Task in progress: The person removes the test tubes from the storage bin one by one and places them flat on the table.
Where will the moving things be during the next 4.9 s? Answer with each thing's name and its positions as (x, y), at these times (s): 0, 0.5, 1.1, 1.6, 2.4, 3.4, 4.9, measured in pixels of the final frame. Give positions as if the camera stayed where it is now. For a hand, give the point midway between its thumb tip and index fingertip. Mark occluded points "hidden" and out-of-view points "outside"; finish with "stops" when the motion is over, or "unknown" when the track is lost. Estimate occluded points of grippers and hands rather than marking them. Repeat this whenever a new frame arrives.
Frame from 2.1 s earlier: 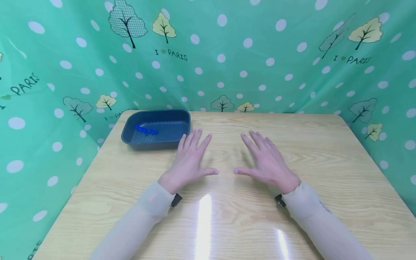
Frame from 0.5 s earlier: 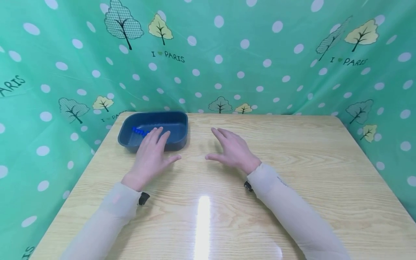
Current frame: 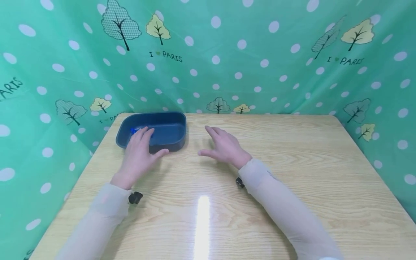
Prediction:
left hand: (157, 140) (143, 136) (131, 132) (121, 131) (116, 135) (116, 137) (119, 138)
right hand: (199, 139) (194, 133) (188, 131) (182, 131) (174, 130) (175, 130) (180, 131)

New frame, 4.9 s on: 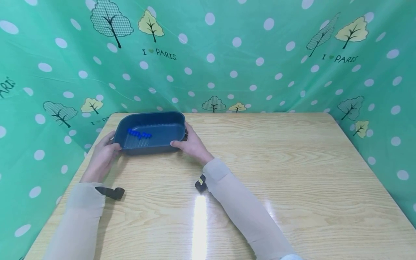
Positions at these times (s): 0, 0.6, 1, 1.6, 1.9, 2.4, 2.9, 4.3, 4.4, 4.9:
dark blue storage bin: (150, 133) (153, 133) (155, 133) (158, 134) (160, 133) (162, 133) (163, 133) (168, 134) stops
left hand: (112, 139) (115, 139) (117, 140) (120, 139) (122, 139) (124, 140) (126, 140) (131, 140) stops
right hand: (175, 131) (177, 132) (179, 132) (182, 132) (183, 133) (186, 133) (188, 133) (193, 133) stops

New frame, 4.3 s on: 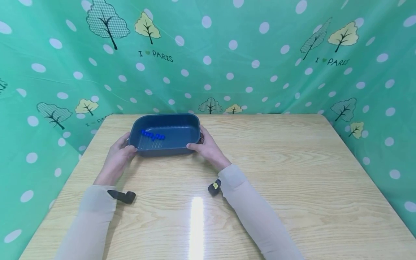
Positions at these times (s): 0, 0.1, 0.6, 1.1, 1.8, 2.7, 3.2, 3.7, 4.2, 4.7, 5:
dark blue storage bin: (164, 135) (165, 135) (167, 135) (169, 135) (173, 134) (176, 134) (179, 134) (181, 134) (183, 134) (187, 135) (188, 135)
right hand: (189, 134) (190, 134) (192, 134) (194, 134) (198, 135) (202, 135) (205, 135) (207, 136) (210, 136) (213, 136) (214, 136)

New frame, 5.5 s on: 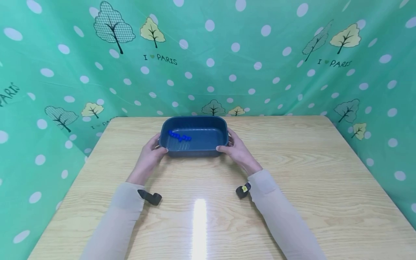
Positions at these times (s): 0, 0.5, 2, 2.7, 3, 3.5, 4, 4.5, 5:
dark blue storage bin: (194, 136) (197, 136) (205, 136) (209, 136) (210, 136) (212, 136) stops
left hand: (159, 141) (162, 141) (171, 141) (175, 141) (176, 141) (178, 141) stops
right hand: (220, 138) (222, 138) (231, 138) (235, 138) (236, 138) (238, 138) stops

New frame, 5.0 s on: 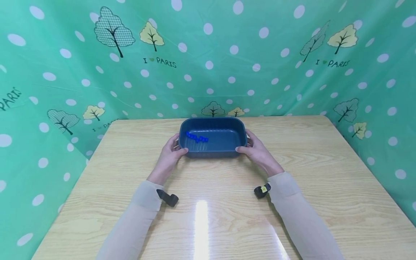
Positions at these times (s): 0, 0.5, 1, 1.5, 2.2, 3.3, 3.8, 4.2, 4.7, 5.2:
right hand: (239, 138) (242, 136) (244, 132) (241, 131) (232, 136) (217, 132) (212, 132) (209, 134) (207, 137) (206, 139)

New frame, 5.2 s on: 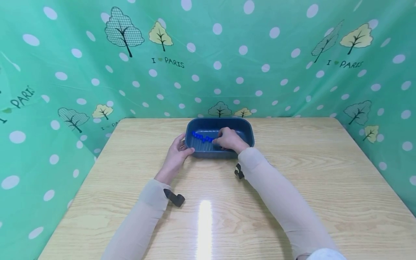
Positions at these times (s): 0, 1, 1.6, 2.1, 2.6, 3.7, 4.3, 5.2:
clear test tube with blue cap: (214, 146) (214, 146) (215, 145) (215, 145) (215, 144) (215, 139) (216, 137) (228, 139)
right hand: (213, 140) (211, 141) (211, 141) (210, 141) (212, 142) (210, 131) (212, 129) (224, 130)

